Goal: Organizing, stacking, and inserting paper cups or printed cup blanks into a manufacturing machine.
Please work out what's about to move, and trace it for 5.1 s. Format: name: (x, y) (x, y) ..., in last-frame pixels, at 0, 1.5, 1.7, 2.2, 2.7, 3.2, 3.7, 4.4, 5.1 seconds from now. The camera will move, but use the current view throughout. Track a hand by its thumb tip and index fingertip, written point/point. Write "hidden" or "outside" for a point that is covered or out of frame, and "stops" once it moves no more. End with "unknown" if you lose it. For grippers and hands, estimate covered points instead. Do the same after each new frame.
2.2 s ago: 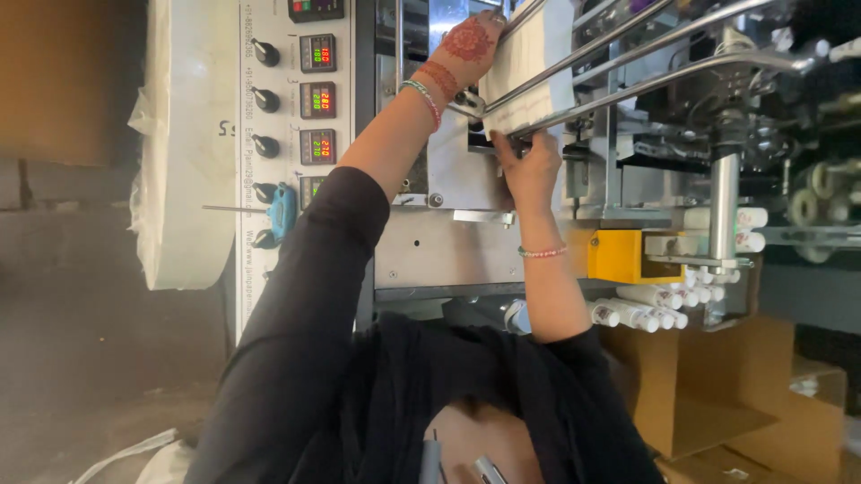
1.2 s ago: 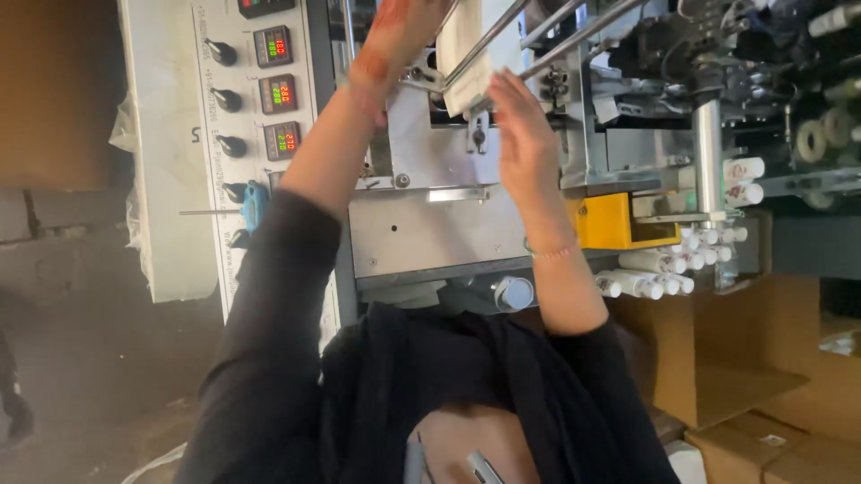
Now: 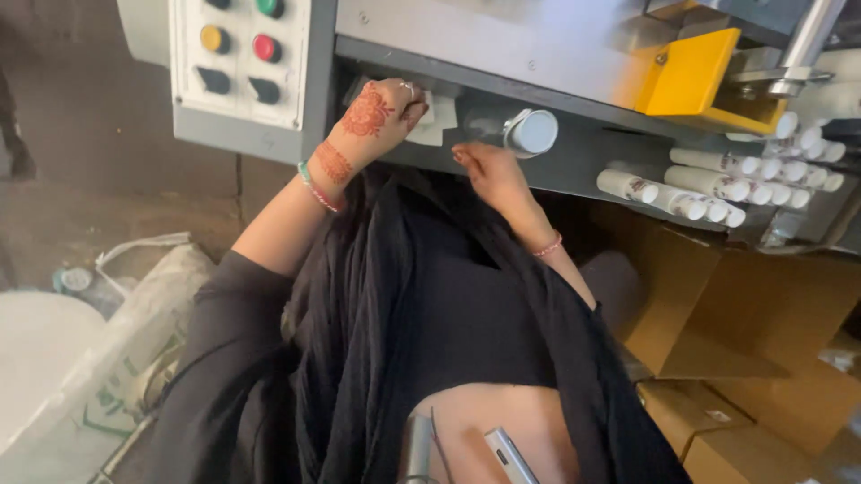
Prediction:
stack of printed cup blanks: hidden (391, 103) (403, 100) (417, 120) (421, 139) (439, 163) (434, 158) outside outside
few loose white cup blanks: hidden hidden hidden (355, 115) (355, 115) (347, 98) (340, 81) outside hidden
left hand: (422, 106)/(420, 106) (382, 130)/(391, 124) (381, 126)/(391, 124) (390, 142)/(380, 151) (386, 118)/(375, 115) (382, 106)/(351, 58) (350, 79)/(336, 61) outside outside
right hand: (463, 148)/(459, 145) (412, 131)/(411, 103) (417, 125)/(423, 94) (427, 142)/(441, 106) (430, 159)/(439, 134) (449, 179)/(456, 154) (444, 175)/(454, 145) outside outside

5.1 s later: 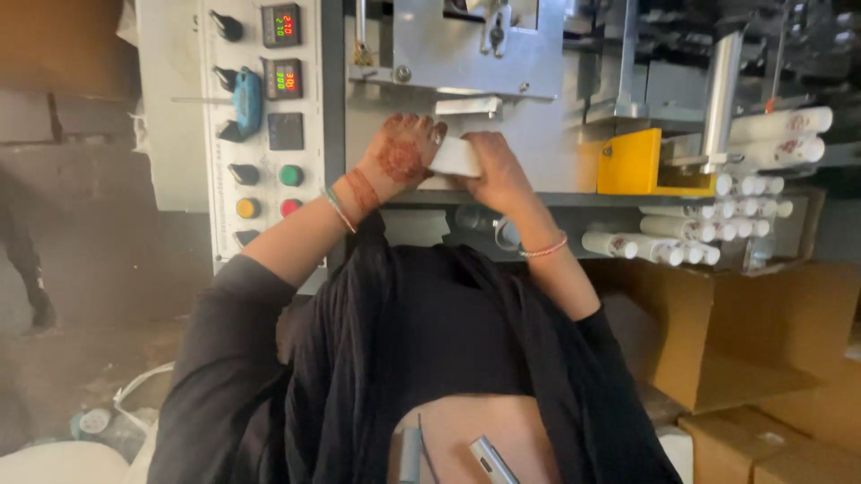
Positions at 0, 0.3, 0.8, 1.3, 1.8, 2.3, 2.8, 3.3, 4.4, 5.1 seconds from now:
stack of printed cup blanks: (451, 156) (452, 164) (441, 159) (440, 166) (438, 167) (449, 176) (432, 174) (453, 176) (454, 177) (430, 167)
left hand: (433, 161)/(440, 125) (420, 166)/(435, 135) (406, 174)/(414, 133) (406, 184)/(414, 140) (406, 183)/(413, 141) (414, 189)/(421, 145) (407, 184)/(416, 144) (432, 187)/(426, 151) (426, 179)/(428, 156) (420, 172)/(429, 151)
right hand: (459, 179)/(462, 136) (476, 179)/(468, 142) (471, 179)/(471, 135) (462, 191)/(469, 144) (447, 202)/(479, 129) (479, 188)/(487, 153) (468, 188)/(464, 152) (465, 191)/(467, 144) (465, 163)/(470, 118) (421, 155)/(423, 135)

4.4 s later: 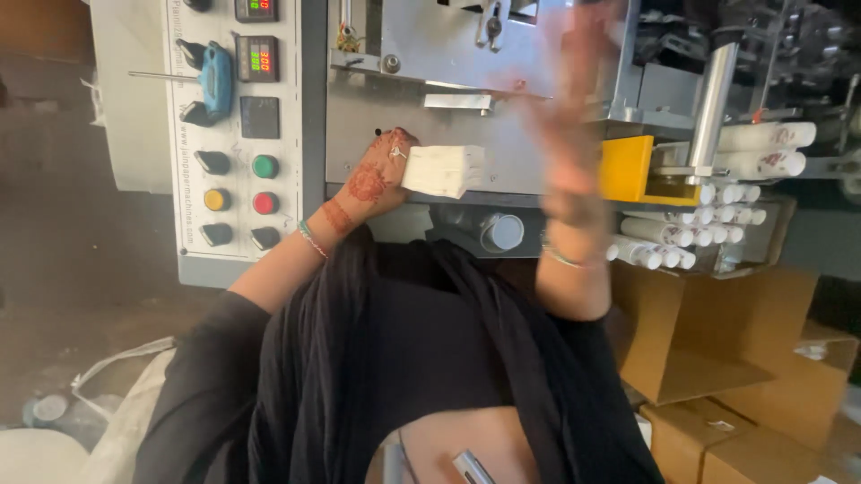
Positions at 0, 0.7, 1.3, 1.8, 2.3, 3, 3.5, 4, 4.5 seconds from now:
stack of printed cup blanks: (441, 171) (417, 159) (437, 163) (400, 156) (415, 153) (578, 173) (697, 229) (551, 213) (633, 195)
left hand: (412, 171)/(415, 147) (406, 164)/(416, 142) (399, 163)/(408, 133) (372, 169)/(373, 124) (397, 172)/(395, 124) (588, 125)/(592, 117) (706, 273)/(767, 192) (547, 217)/(574, 177) (619, 162)/(621, 130)
right hand: (455, 159)/(461, 110) (413, 155)/(412, 129) (456, 175)/(429, 117) (428, 181)/(434, 141) (430, 183)/(442, 147) (578, 214)/(563, 202) (676, 248)/(648, 218) (524, 241)/(528, 225) (632, 248)/(622, 216)

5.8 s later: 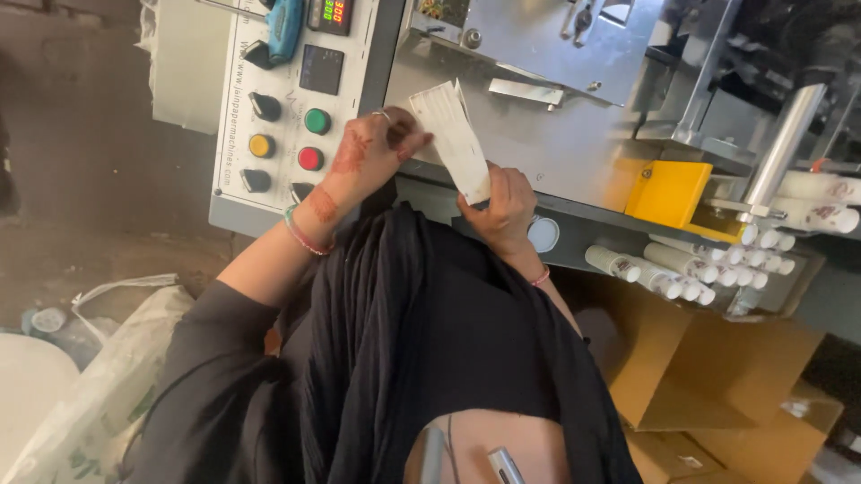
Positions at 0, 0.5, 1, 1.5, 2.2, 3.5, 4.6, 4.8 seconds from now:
stack of printed cup blanks: (452, 141) (448, 141) (435, 148) (428, 150) (434, 149) (447, 140) (437, 130) (438, 130)
left hand: (418, 135)/(411, 131) (447, 144)/(437, 153) (438, 148)/(428, 152) (431, 150)/(422, 151) (432, 148)/(422, 148) (443, 145)/(445, 139) (433, 129)/(432, 140) (434, 130)/(432, 142)
right hand: (463, 192)/(485, 167) (461, 184)/(477, 151) (483, 158)/(498, 143) (488, 157)/(493, 150) (757, 35)/outside (480, 187)/(499, 112) (454, 165)/(461, 130) (450, 172)/(458, 132)

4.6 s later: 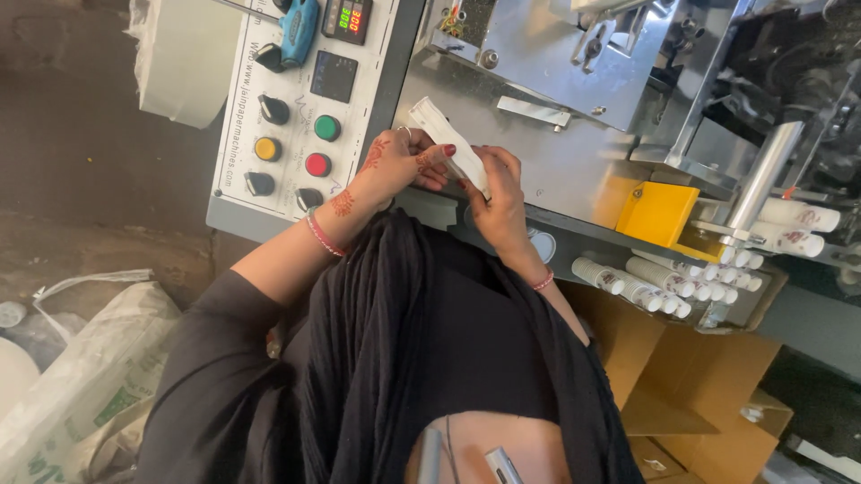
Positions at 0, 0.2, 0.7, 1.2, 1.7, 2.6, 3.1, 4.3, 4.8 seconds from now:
stack of printed cup blanks: (451, 147) (452, 147) (450, 157) stops
right hand: (464, 182)/(475, 150) (460, 189)/(472, 151) (474, 169)/(467, 159) (469, 170)/(467, 159) (466, 172)/(464, 158) (469, 162)/(467, 152) (461, 165)/(462, 150) (481, 178)/(494, 172) (714, 117)/(732, 97)

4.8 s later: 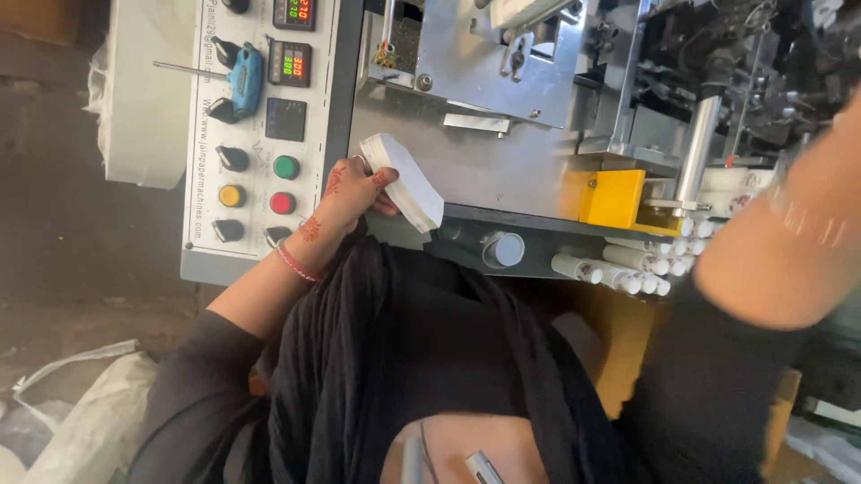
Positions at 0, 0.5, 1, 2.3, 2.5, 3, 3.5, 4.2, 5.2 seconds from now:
stack of printed cup blanks: (402, 181) (401, 182) (404, 185) (435, 178) (439, 178) (413, 179) (411, 176) (392, 187) (398, 187)
left hand: (393, 171)/(388, 176) (393, 173)/(390, 178) (395, 173)/(392, 180) (408, 186)/(413, 170) (399, 179)/(404, 168) (376, 190)/(383, 167) (380, 174)/(374, 151) (393, 198)/(395, 159) (398, 196)/(406, 174)
right hand: (619, 102)/(631, 84) (565, 13)/outside (530, 83)/(540, 43) (442, 192)/(453, 162) (445, 192)/(459, 150) (464, 194)/(445, 164) (443, 202)/(445, 183) (425, 213)/(431, 190) (424, 218)/(429, 188)

